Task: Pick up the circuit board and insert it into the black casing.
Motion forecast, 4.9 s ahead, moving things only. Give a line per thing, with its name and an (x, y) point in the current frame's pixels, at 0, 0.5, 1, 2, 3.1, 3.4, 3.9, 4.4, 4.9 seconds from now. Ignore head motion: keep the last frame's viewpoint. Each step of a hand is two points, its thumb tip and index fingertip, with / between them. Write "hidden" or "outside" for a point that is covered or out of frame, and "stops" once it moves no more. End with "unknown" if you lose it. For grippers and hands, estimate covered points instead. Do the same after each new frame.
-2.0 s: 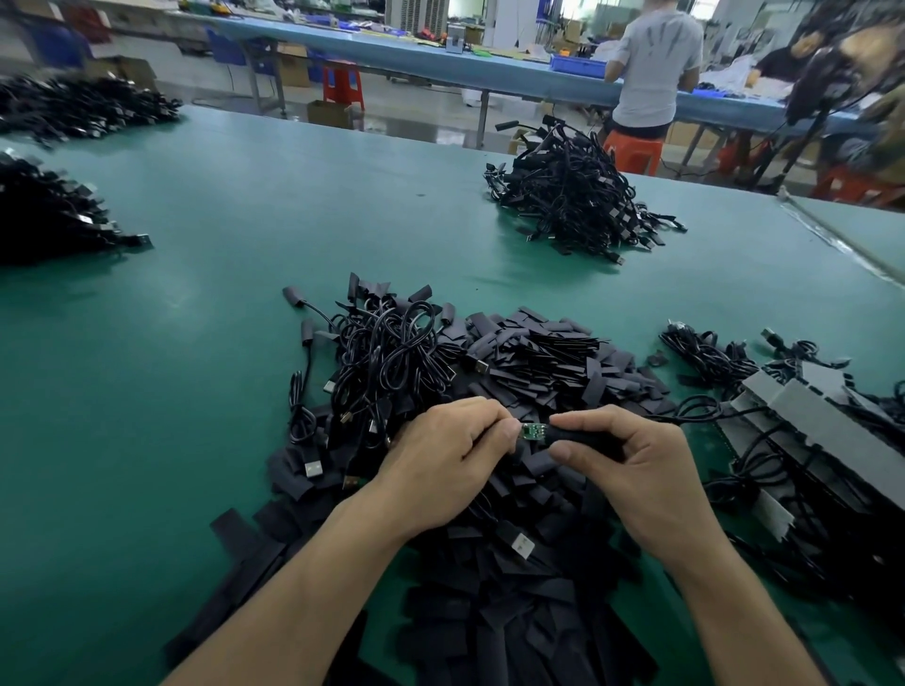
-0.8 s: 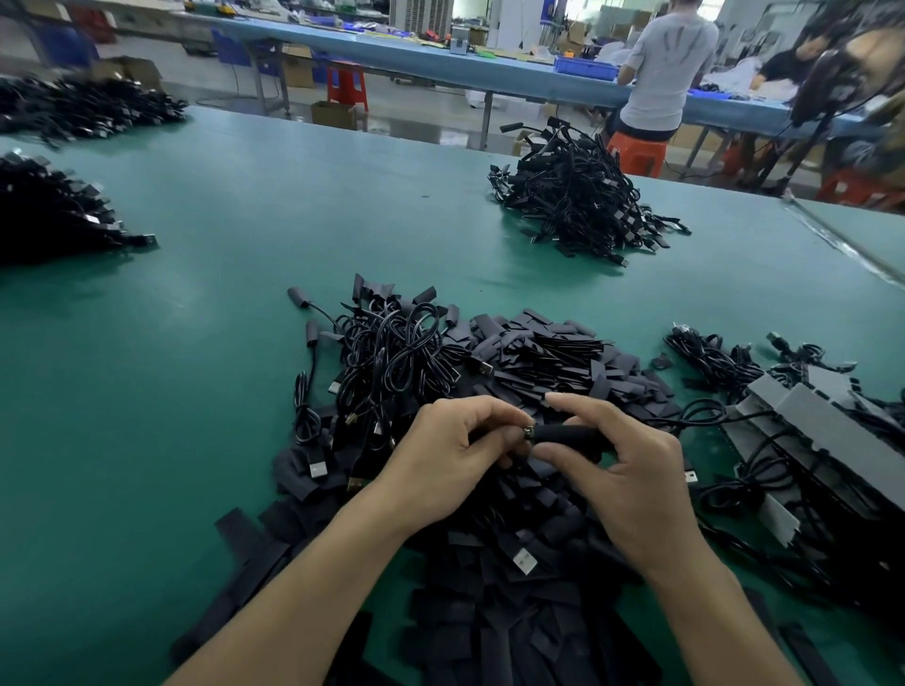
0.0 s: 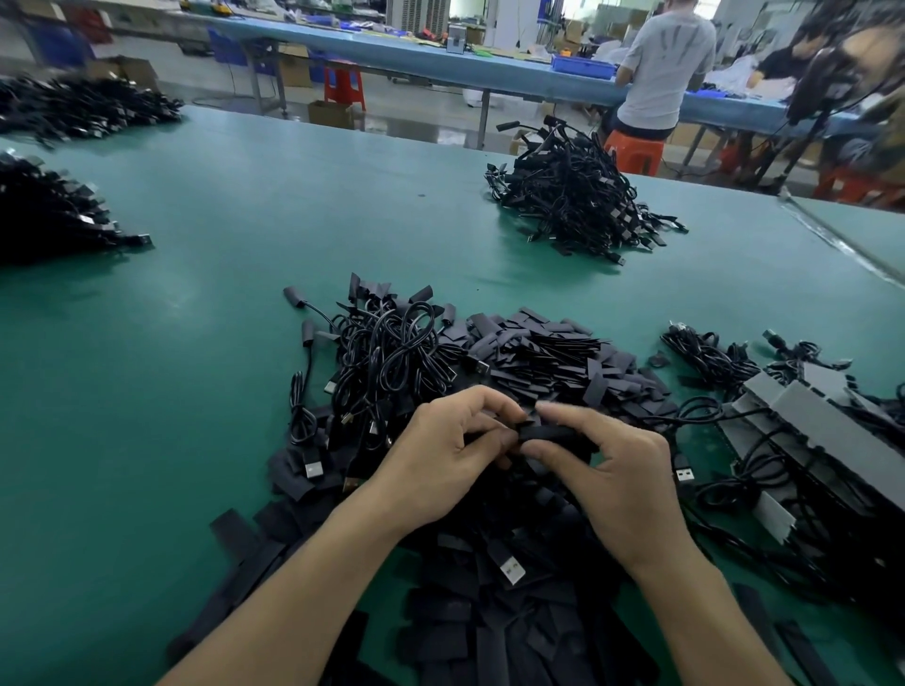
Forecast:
black USB cable with green circuit board: (518, 436) (508, 430) (527, 411) (376, 315) (393, 341) (393, 341) (393, 341) (393, 341) hidden
black sleeve casing: (552, 437) (532, 417) (629, 375) (395, 266) (410, 299) stops
black USB cable with green circuit board: hidden hidden hidden hidden (625, 445) (618, 397) (530, 420) (529, 422) (400, 328)
left hand: (507, 431)/(522, 421) (508, 426)/(505, 422) (539, 439)/(531, 374) (369, 294)/(371, 286) (523, 439)/(527, 449) (539, 440)/(537, 432) (543, 446)/(533, 439) (545, 446)/(544, 436) (419, 334)/(424, 330)
right hand: (525, 443)/(531, 403) (535, 430)/(548, 396) (645, 387)/(655, 388) (625, 447)/(661, 444) (620, 452)/(643, 449) (601, 408)/(623, 409) (541, 422)/(545, 435) (541, 413)/(534, 432) (686, 392)/(689, 376)

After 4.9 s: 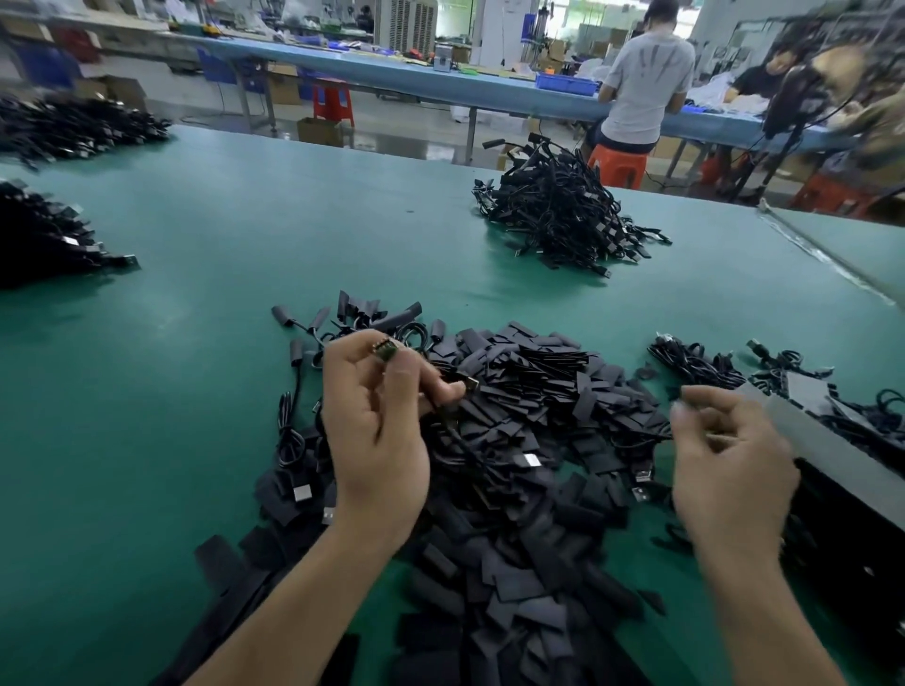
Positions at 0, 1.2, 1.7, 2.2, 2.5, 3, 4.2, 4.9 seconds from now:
black USB cable with green circuit board: (386, 349) (513, 434) (508, 431) (510, 436) (507, 431) (504, 428) (496, 417) (498, 418)
black sleeve casing: hidden (574, 420) (553, 431) (555, 437) hidden hidden hidden hidden
left hand: (405, 355)/(410, 352) (500, 437)/(500, 458) (492, 439)/(515, 409) (494, 439)/(498, 434) (484, 437)/(495, 433) (485, 437)/(495, 430) (484, 433)/(491, 419) (495, 443)/(496, 415)
right hand: (672, 406)/(675, 390) (567, 432)/(568, 406) (534, 448)/(546, 418) (535, 456)/(541, 418) (580, 448)/(589, 414) (528, 490)/(532, 453) (502, 473)/(510, 446) (494, 475)/(487, 434)

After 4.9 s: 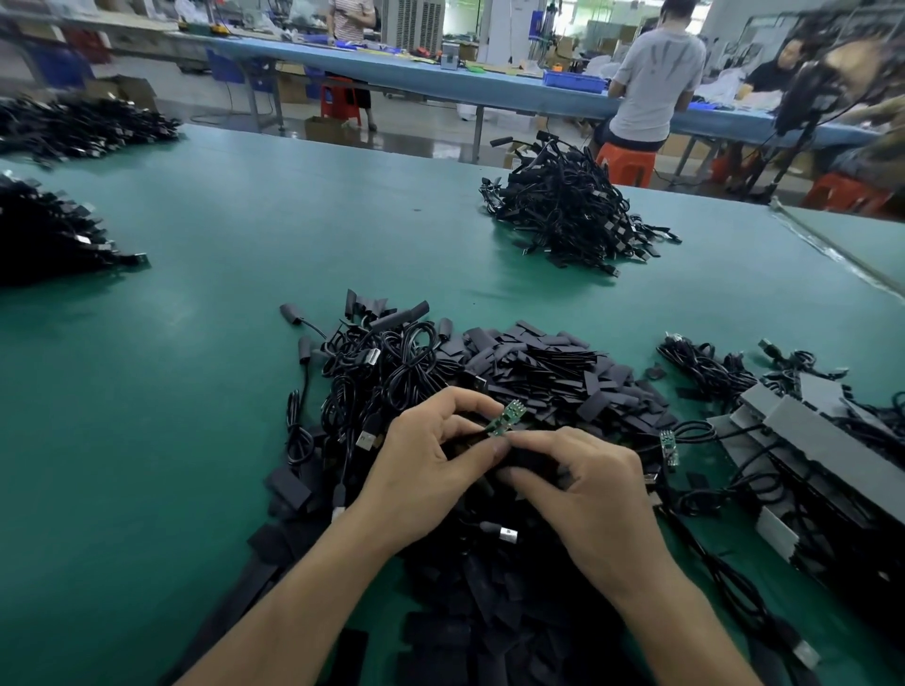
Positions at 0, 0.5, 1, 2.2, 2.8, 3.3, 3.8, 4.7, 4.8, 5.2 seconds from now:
black USB cable with green circuit board: (506, 417) (515, 431) (518, 447) (510, 457) (499, 451) (497, 451) (491, 445) (409, 312) (369, 304) (372, 342)
black sleeve casing: (530, 461) (566, 438) (567, 454) (544, 464) (533, 458) (528, 456) (515, 434) (450, 229) (394, 219) (348, 268)
black USB cable with green circuit board: (669, 448) (669, 448) (669, 448) (669, 448) (669, 448) (669, 448) (669, 448) (670, 439) (670, 439) (665, 410)
left hand: (504, 443)/(504, 414) (492, 437)/(510, 421) (493, 446)/(516, 431) (503, 455)/(507, 448) (490, 449)/(494, 435) (488, 450)/(491, 440) (486, 443)/(481, 436) (420, 307)/(416, 341) (388, 285)/(380, 309) (414, 322)/(403, 311)
right hand: (502, 475)/(496, 434) (547, 456)/(549, 421) (544, 473)/(544, 436) (521, 480)/(519, 447) (519, 469)/(517, 436) (510, 471)/(510, 431) (520, 448)/(534, 415) (661, 438)/(655, 426) (656, 460)/(657, 451) (651, 453)/(644, 424)

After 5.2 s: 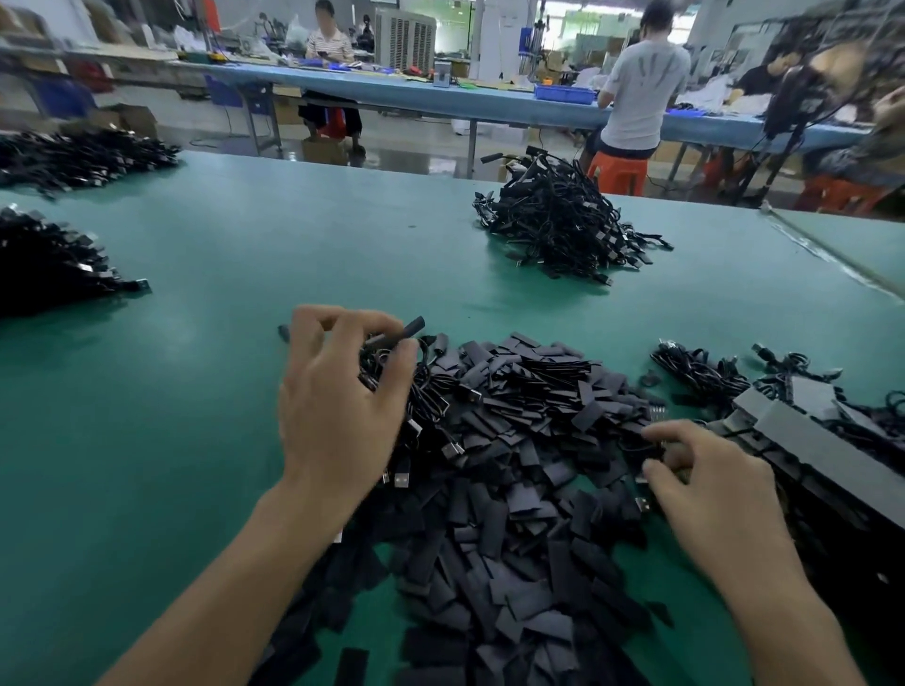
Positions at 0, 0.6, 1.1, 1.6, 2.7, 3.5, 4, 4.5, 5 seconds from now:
black USB cable with green circuit board: (365, 361) (326, 412) (326, 412) hidden hidden hidden hidden hidden hidden
black sleeve casing: (337, 293) (271, 367) stops
black USB cable with green circuit board: (656, 417) (450, 416) (475, 417) (471, 399) (509, 436) (505, 436) (491, 434) (507, 441) (499, 443)
black sleeve casing: hidden hidden hidden hidden hidden hidden hidden (522, 475) (538, 465)
left hand: (406, 340)/(395, 329) (478, 420)/(494, 437) (465, 415)/(465, 372) (447, 394)/(466, 364) (490, 439)/(496, 449) (490, 441)/(490, 442) (473, 440)/(487, 427) (505, 454)/(505, 467) (487, 443)/(498, 450)
right hand: (645, 461)/(638, 432) (527, 461)/(522, 439) (548, 510)/(560, 472) (564, 476)/(587, 472) (525, 473)/(516, 457) (516, 476)/(523, 451) (525, 530)/(543, 506) (524, 487)/(528, 467) (512, 483)/(519, 442)

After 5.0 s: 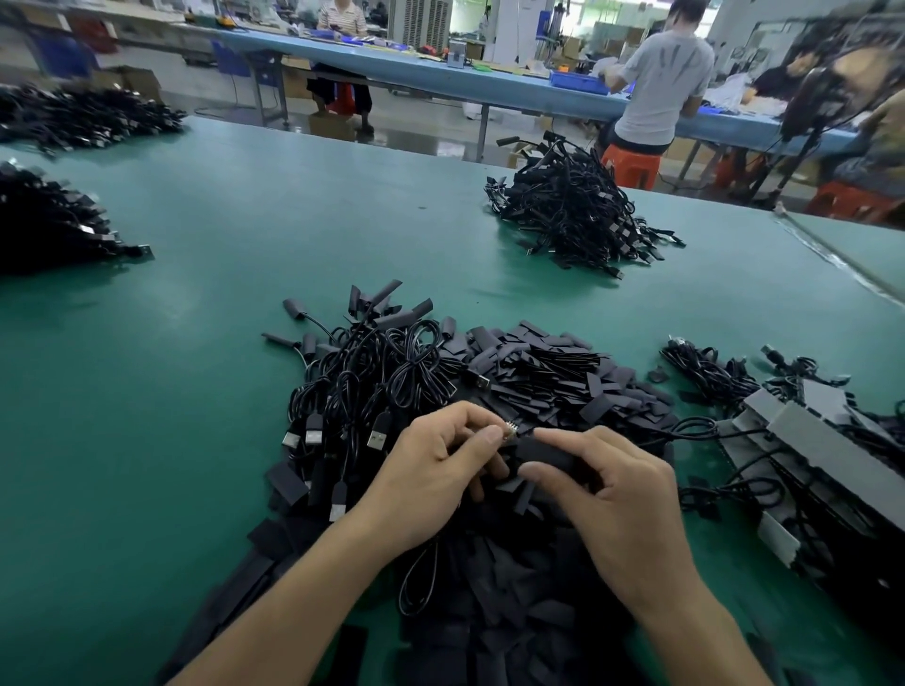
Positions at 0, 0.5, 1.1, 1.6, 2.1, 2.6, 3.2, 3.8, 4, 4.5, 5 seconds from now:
black USB cable with green circuit board: (509, 430) (525, 446) (520, 451) (518, 452) (518, 461) (519, 461) (513, 458) (517, 460) (519, 461) (514, 465) (511, 461)
black sleeve casing: (547, 454) (578, 454) (579, 456) (584, 458) (578, 468) (576, 468) (567, 470) (569, 470) (569, 471) (558, 472) (553, 468)
left hand: (496, 429)/(507, 437) (501, 449)/(513, 447) (486, 440)/(511, 446) (485, 435)/(513, 442) (490, 440)/(517, 448) (488, 438)/(515, 447) (493, 442)/(500, 444) (507, 460)/(485, 452) (510, 461)/(491, 454) (510, 464)/(492, 463) (500, 460)/(506, 444)
right hand: (521, 471)/(529, 430) (557, 466)/(555, 434) (561, 472)/(558, 440) (565, 465)/(558, 446) (552, 482)/(547, 448) (550, 481)/(544, 447) (537, 479)/(535, 448) (535, 472)/(537, 449) (539, 474)/(538, 454) (531, 486)/(531, 449) (531, 478)/(529, 445)

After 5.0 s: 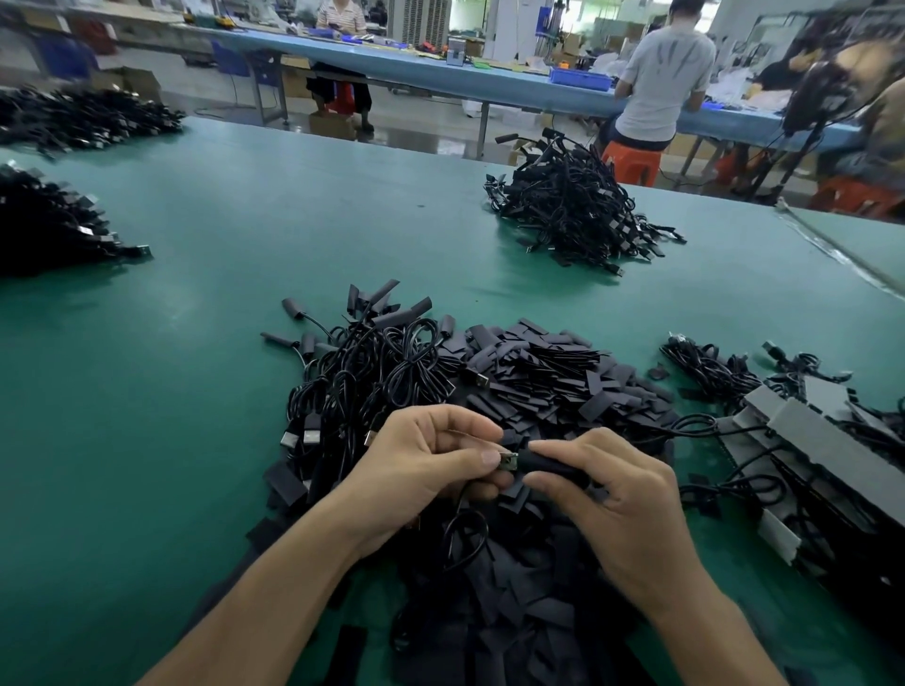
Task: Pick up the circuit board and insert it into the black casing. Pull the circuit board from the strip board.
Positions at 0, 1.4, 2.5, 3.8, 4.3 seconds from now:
black USB cable with green circuit board: (509, 460) (497, 488) (488, 470) (374, 345) (359, 359)
black sleeve casing: (552, 467) (534, 488) (510, 452) hidden hidden
grey strip board holding cables: (834, 443) (834, 443) (834, 443) (834, 443) (850, 457)
left hand: (498, 459)/(504, 443) (492, 482)/(501, 459) (487, 464)/(492, 447) (415, 341)/(352, 312) (454, 468)/(439, 481)
right hand: (529, 477)/(527, 443) (513, 489)/(508, 476) (511, 475)/(525, 431) (553, 440)/(543, 436) (848, 485)/(842, 423)

